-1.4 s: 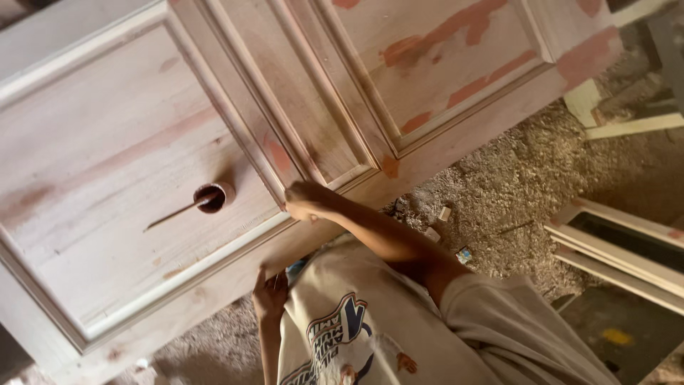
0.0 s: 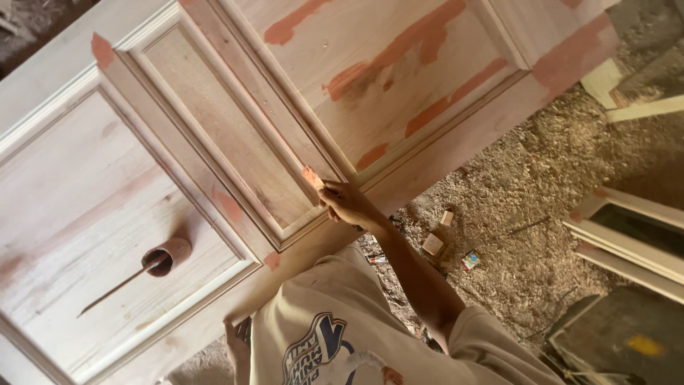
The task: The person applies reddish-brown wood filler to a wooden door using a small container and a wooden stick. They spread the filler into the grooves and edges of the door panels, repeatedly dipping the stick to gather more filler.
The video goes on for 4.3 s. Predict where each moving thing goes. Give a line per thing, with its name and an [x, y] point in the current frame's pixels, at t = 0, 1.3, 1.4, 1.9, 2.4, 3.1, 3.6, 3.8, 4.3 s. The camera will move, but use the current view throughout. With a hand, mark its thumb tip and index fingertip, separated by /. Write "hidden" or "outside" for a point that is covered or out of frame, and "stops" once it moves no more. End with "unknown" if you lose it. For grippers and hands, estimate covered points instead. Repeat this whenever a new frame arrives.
small round filler cup: [166, 258] [44, 202] [20, 213] [11, 228] [35, 221] stops
wooden stirring stick: [119, 288] outside outside outside outside stops
putty knife with dark handle: [323, 189] [278, 199] [278, 207] [238, 204] [168, 227] [146, 234] [121, 239] [113, 241] [150, 214]
left hand: [219, 317]/[230, 324] [121, 192]/[90, 188] [102, 202]/[69, 198] [87, 238]/[64, 233] [162, 286]/[166, 290] [195, 264]/[204, 260] [201, 257]/[212, 253] [203, 253]/[213, 248] [202, 240]/[214, 237]
right hand: [322, 192]/[321, 201] [274, 193]/[270, 200] [274, 198]/[270, 203] [230, 200]/[233, 210] [174, 239]/[157, 218] [156, 240]/[137, 234] [123, 238]/[121, 234] [111, 242]/[117, 236] [156, 215]/[158, 210]

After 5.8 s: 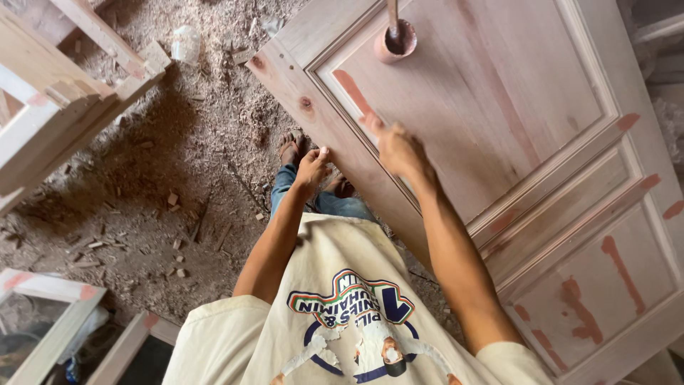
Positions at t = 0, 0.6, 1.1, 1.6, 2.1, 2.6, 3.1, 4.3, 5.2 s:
putty knife with dark handle: [377, 129] [400, 153] [429, 201] [410, 157] [419, 160] [432, 224] [415, 202] [423, 229] [437, 245]
left hand: [326, 147]/[329, 154] [329, 141]/[331, 145] [328, 136]/[330, 143] [331, 133]/[334, 142] [333, 134]/[335, 146] [330, 142]/[332, 154] [331, 146]/[335, 158] [311, 158]/[316, 170] [314, 158]/[313, 172]
right hand: [385, 135]/[374, 124] [406, 166]/[401, 149] [426, 201]/[431, 188] [398, 164]/[409, 146] [424, 159]/[419, 149] [428, 225]/[435, 212] [410, 209]/[419, 192] [416, 230]/[433, 222] [439, 239]/[434, 237]

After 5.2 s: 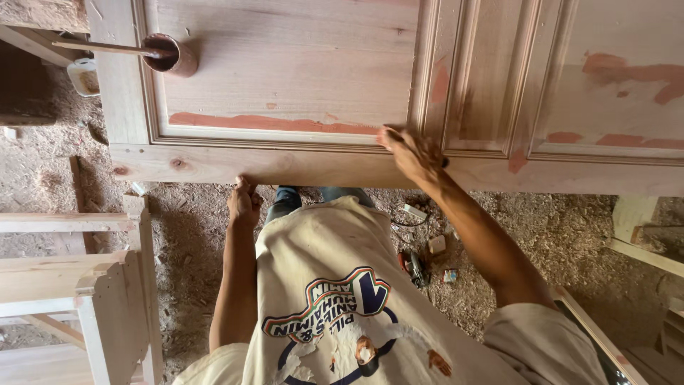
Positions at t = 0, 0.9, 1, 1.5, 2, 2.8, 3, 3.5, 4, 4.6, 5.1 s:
small round filler cup: [170, 56] [170, 56] [170, 56] [170, 56] [170, 56] [151, 63] [133, 78] [293, 138] [315, 124] [292, 99] [288, 84]
wooden stirring stick: [109, 48] [109, 48] [109, 48] [109, 48] [109, 48] [96, 49] [79, 68] [272, 97] [317, 100] [280, 15] outside
putty knife with dark handle: [398, 140] [368, 145] [376, 137] [382, 139] [361, 117] [351, 134] [341, 143] [378, 133] [344, 143] [441, 56] [493, 15]
left hand: [238, 176]/[249, 185] [235, 181]/[247, 187] [235, 184]/[247, 188] [249, 185]/[259, 188] [246, 182]/[254, 188] [179, 88]/[124, 71] [164, 80]/[120, 70] [310, 159]/[290, 123] [322, 142]/[308, 96] [313, 118]/[291, 73] [315, 104]/[284, 56]
right hand: [392, 134]/[388, 136] [368, 147]/[367, 133] [376, 134]/[366, 127] [376, 133]/[367, 134] [349, 114]/[348, 123] [347, 149]/[348, 140] [344, 160]/[342, 140] [384, 150]/[390, 151] [362, 158]/[371, 143] [380, 77]/[375, 72] [470, 9]/[454, 13]

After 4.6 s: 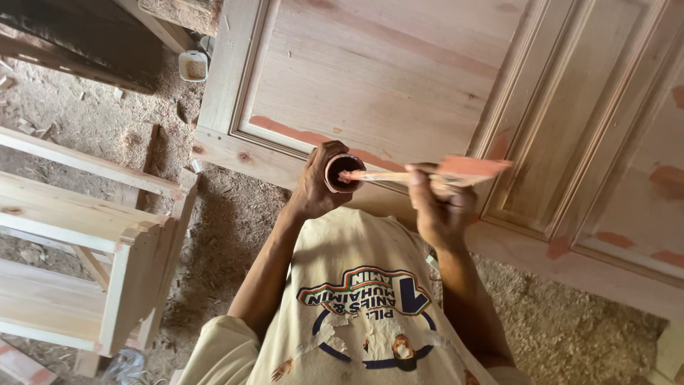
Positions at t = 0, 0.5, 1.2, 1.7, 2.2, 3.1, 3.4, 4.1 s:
small round filler cup: [344, 173] [336, 161] [348, 143] [366, 165] [360, 170] [352, 126] [385, 110] [459, 122]
wooden stirring stick: [398, 176] [436, 126] [439, 86] [439, 86] [439, 86] [439, 86] [439, 86] [531, 49]
putty knife with dark handle: [462, 174] [507, 147] [457, 134] [398, 168] [386, 172] [424, 169] [469, 159] [532, 99]
left hand: [353, 189]/[347, 154] [358, 179]/[345, 141] [362, 169]/[348, 125] [370, 209]/[388, 154] [362, 201]/[374, 160] [366, 151]/[342, 117] [390, 140]/[374, 108] [377, 145]/[368, 134]
right hand: [416, 177]/[413, 173] [489, 138]/[477, 138] [456, 152]/[452, 152] [428, 168]/[404, 161] [402, 179]/[422, 181] [452, 175]/[436, 188] [466, 177]/[465, 174] [517, 111]/[534, 104]

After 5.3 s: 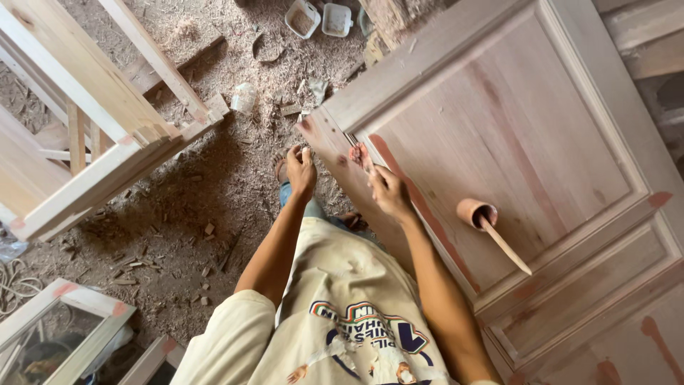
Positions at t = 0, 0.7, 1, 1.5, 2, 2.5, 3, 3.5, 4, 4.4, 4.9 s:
putty knife with dark handle: [367, 164] [358, 159] [356, 157] [361, 165] [360, 160] [358, 152] [361, 149] [339, 155] [347, 170] [361, 171] [370, 154]
left hand: [306, 148]/[299, 144] [326, 162]/[330, 158] [329, 161]/[333, 160] [323, 159]/[328, 158] [320, 163]/[325, 161] [322, 163]/[328, 160] [317, 154]/[329, 157] [308, 143]/[334, 149] [306, 143]/[329, 150] [309, 143]/[328, 149] [314, 139]/[331, 146]
right hand: [372, 173]/[370, 178] [363, 185]/[367, 178] [357, 180]/[355, 170] [369, 180]/[365, 176] [362, 167]/[358, 162] [363, 156]/[357, 151] [366, 159]/[362, 164] [348, 169]/[346, 165] [353, 176]/[347, 167] [367, 185]/[363, 176] [366, 161]/[366, 157]

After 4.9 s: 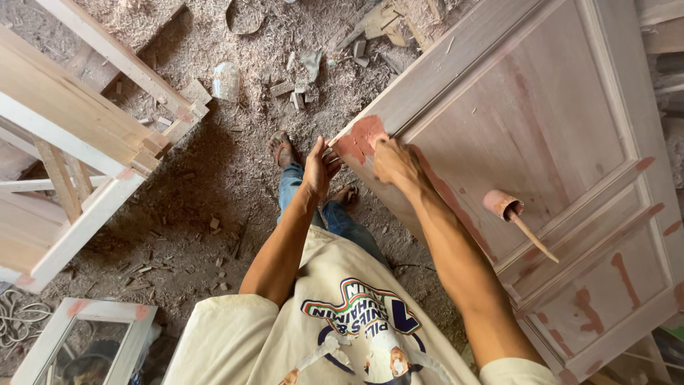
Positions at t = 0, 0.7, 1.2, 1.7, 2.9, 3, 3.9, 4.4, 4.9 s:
putty knife with dark handle: [382, 142] [375, 179] [389, 172] [351, 155] [447, 253] [437, 264] [429, 308] [449, 276] [459, 232]
left hand: [319, 138]/[335, 139] [312, 137]/[329, 139] [306, 132]/[331, 137] [295, 133]/[323, 133] [294, 221]/[287, 223] [274, 226]/[268, 228] [283, 225]/[277, 224] [294, 198]/[289, 204] [255, 111]/[252, 110]
right hand: [380, 151]/[377, 145] [378, 187]/[374, 183] [394, 176]/[386, 168] [359, 169]/[355, 158] [452, 257]/[442, 244] [437, 270]/[429, 258] [441, 303]/[436, 297] [456, 270]/[453, 263] [457, 228]/[455, 220]

